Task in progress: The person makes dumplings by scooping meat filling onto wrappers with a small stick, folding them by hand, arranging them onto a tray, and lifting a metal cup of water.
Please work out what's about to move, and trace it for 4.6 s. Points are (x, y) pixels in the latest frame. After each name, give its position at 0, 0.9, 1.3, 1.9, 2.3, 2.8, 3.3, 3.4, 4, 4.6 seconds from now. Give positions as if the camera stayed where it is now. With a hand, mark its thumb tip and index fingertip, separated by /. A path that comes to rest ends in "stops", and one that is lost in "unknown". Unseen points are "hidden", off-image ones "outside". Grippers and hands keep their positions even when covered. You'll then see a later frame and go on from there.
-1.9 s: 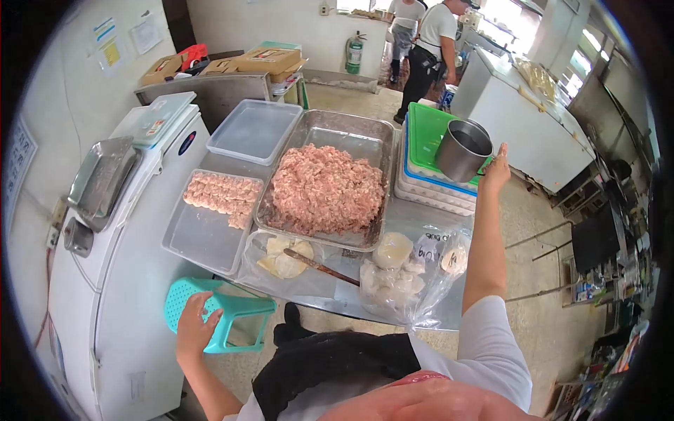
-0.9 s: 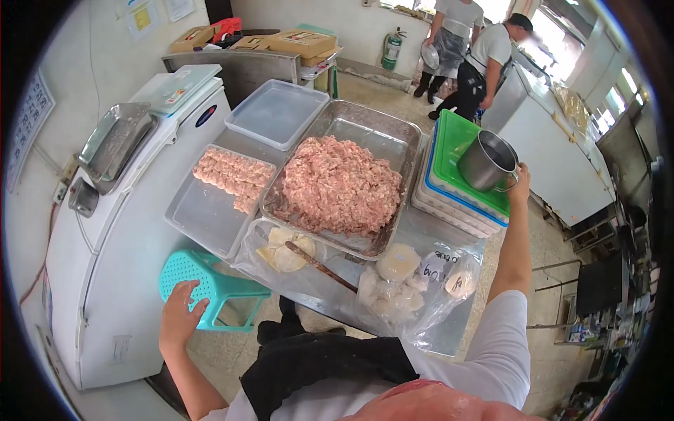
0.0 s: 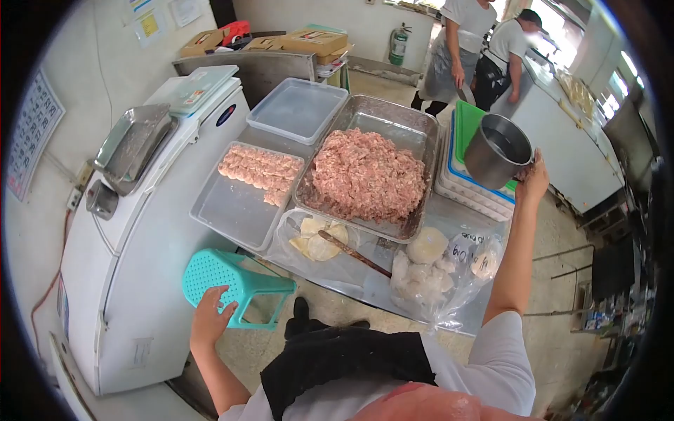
stainless steel cup: (497, 153) (156, 288) (137, 294) (154, 317) (180, 338) (417, 294) (506, 151) (504, 146) stops
small round metal lid: (467, 95) (467, 95) (467, 95) (467, 95) (467, 95) (467, 95) (467, 95) (467, 95) (539, 119) (560, 109)
left hand: (235, 306)/(226, 288) (180, 260)/(179, 241) (179, 253)/(180, 234) (183, 252)/(186, 234) (192, 253)/(194, 234) (245, 249)/(245, 228) (273, 254)/(266, 235) (282, 248)/(275, 229) (302, 239)/(295, 220) (294, 245)/(287, 226)
right hand: (537, 152)/(530, 149) (161, 238)/(196, 246) (127, 279)/(194, 290) outside/(267, 405) (319, 417)/(320, 367) (506, 234)/(492, 236) (540, 149)/(536, 156) (535, 146)/(531, 150) (528, 159)/(529, 149) (555, 132)/(554, 134)

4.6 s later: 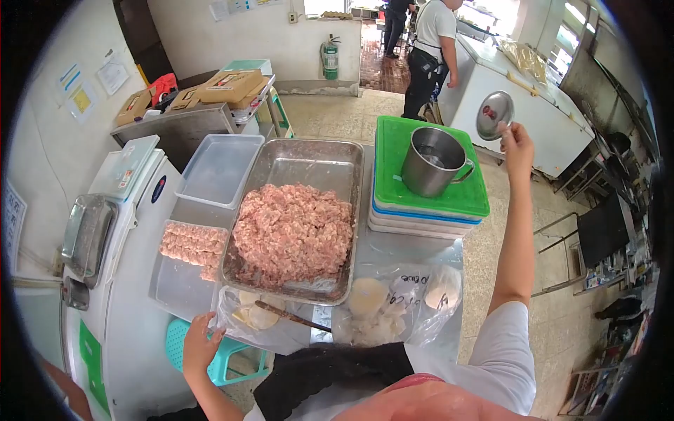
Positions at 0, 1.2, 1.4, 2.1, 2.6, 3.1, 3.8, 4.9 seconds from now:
small round metal lid: (494, 115) (434, 146) (428, 146) (410, 180) (410, 180) (410, 180) hidden hidden
left hand: (222, 332)/(213, 315) (210, 383)/(199, 368) (209, 385)/(199, 370) (155, 371)/(141, 354) (147, 396)/(145, 391) outside outside outside
right hand: (501, 128)/(501, 129) (438, 137)/(434, 136) (438, 139)/(433, 133) (239, 373)/(234, 361) outside outside outside outside

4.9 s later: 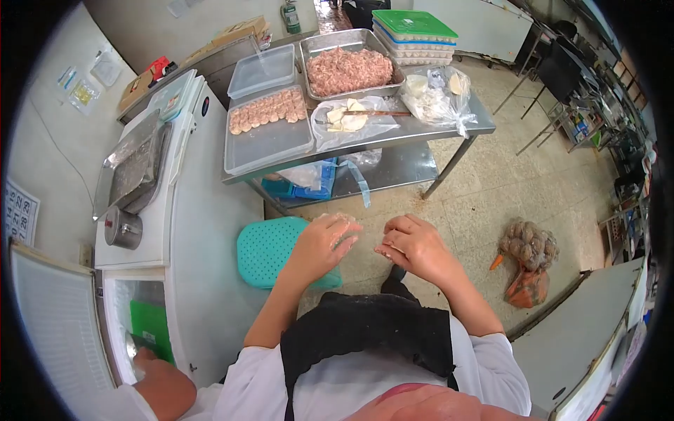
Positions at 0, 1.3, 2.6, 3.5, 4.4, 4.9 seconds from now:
flat wooden scooping stick: (376, 113) (383, 90) (376, 88) (344, 84) (368, 51) (384, 49)
round dumpling wrapper / dumpling: hidden (346, 109) (317, 78) (288, 89) (340, 56) (363, 42)
left hand: (353, 241)/(354, 231) (358, 116)/(357, 113) (305, 72)/(307, 75) (276, 85)/(282, 85) (321, 47)/(339, 45) (371, 45)/(357, 28)
right hand: (387, 248)/(386, 239) (401, 90)/(397, 86) (381, 81)/(386, 84) (354, 74)/(358, 79) (388, 48)/(386, 47) (401, 43)/(397, 50)

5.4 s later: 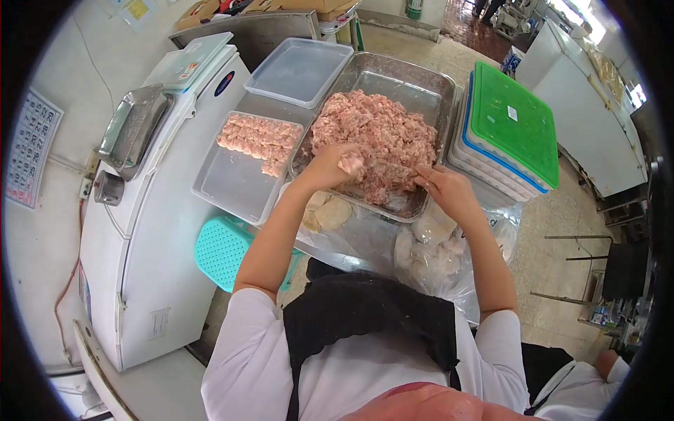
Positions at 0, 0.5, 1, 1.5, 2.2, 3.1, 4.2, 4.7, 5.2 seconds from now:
flat wooden scooping stick: (402, 168) (407, 165) (410, 169) (375, 187) (324, 171) (357, 188) (384, 207) (383, 190) (338, 187)
round dumpling wrapper / dumpling: (351, 163) (353, 160) (350, 165) (338, 179) (230, 162) (251, 160) (262, 164) stops
round dumpling wrapper / dumpling: hidden hidden hidden hidden hidden hidden (321, 204) (299, 190) (259, 168)
left hand: (360, 172)/(360, 162) (368, 174)/(368, 151) (363, 177)/(360, 164) (348, 198)/(346, 180) (230, 179)/(229, 162) (253, 169)/(250, 138) (332, 215)/(334, 205) (282, 183)/(287, 176) (246, 166)/(251, 155)
right hand: (424, 182)/(421, 168) (430, 183)/(425, 172) (421, 184)/(422, 170) (405, 207)/(405, 191) (331, 200)/(337, 190) (360, 227)/(366, 211) (393, 212)/(404, 215) (406, 197)/(408, 197) (347, 201)/(351, 203)

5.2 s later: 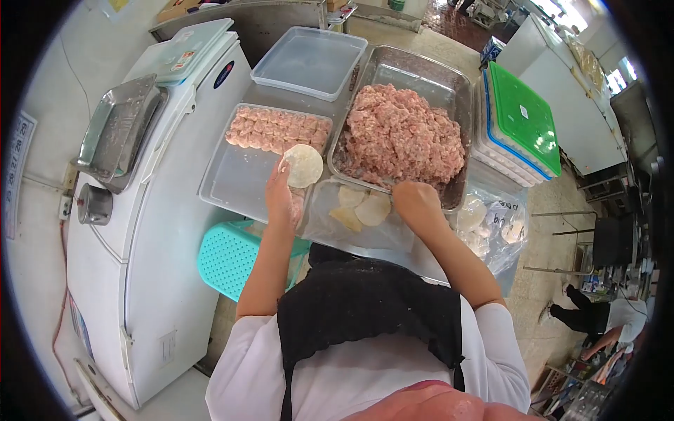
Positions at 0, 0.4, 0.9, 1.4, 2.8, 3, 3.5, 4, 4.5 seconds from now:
flat wooden scooping stick: (390, 183) (406, 160) (419, 167) (432, 195) (446, 166) (419, 162) (449, 162) (457, 171) (434, 176)
round dumpling wrapper / dumpling: (301, 166) (351, 148) (382, 140) (362, 148) (385, 136) (397, 142) (398, 148) (414, 161) (395, 163)
left hand: (287, 164)/(288, 152) (334, 137)/(348, 130) (350, 113)/(382, 116) (372, 147)/(364, 121) (395, 155)/(405, 119) (404, 162)/(411, 143) (412, 165)/(409, 136) (431, 174)/(426, 159) (412, 179)/(414, 155)
right hand: (402, 197)/(404, 199) (407, 166)/(403, 168) (433, 194)/(434, 181) (454, 199)/(452, 207) (456, 180)/(457, 170) (439, 187)/(437, 175) (468, 179)/(467, 170) (481, 190)/(478, 175) (463, 201)/(459, 188)

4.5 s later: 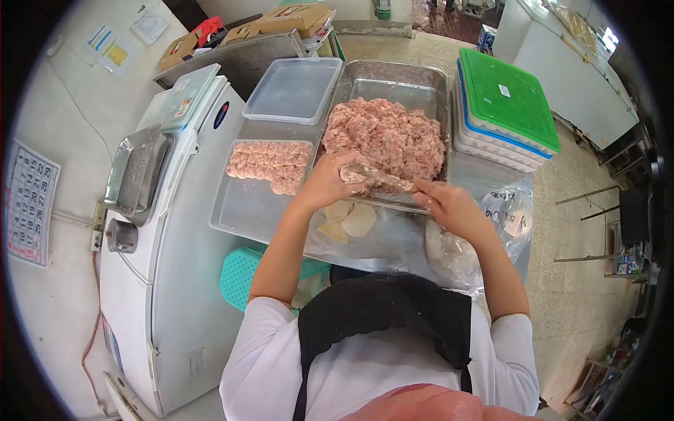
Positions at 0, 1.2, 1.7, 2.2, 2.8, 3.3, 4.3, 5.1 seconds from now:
flat wooden scooping stick: (388, 179) (378, 193) (416, 192) (406, 205) (416, 189) (391, 197) (368, 166) (370, 157)
round dumpling wrapper / dumpling: (353, 174) (254, 182) (261, 183) (268, 185) stops
round dumpling wrapper / dumpling: hidden hidden hidden (348, 216) (355, 221) (343, 217) (309, 185) (342, 157)
left hand: (366, 186)/(366, 162) (264, 188)/(252, 163) (277, 194)/(278, 181) (345, 217)/(346, 210) (355, 218)/(356, 214) (343, 226)/(344, 220) (300, 172)/(310, 167) (323, 132)/(343, 128)
right hand: (423, 198)/(419, 186) (387, 213)/(395, 210) (426, 202)/(427, 203) (423, 213)/(427, 214) (430, 185)/(433, 185) (413, 198)/(416, 199) (379, 176)/(377, 187) (388, 175)/(387, 162)

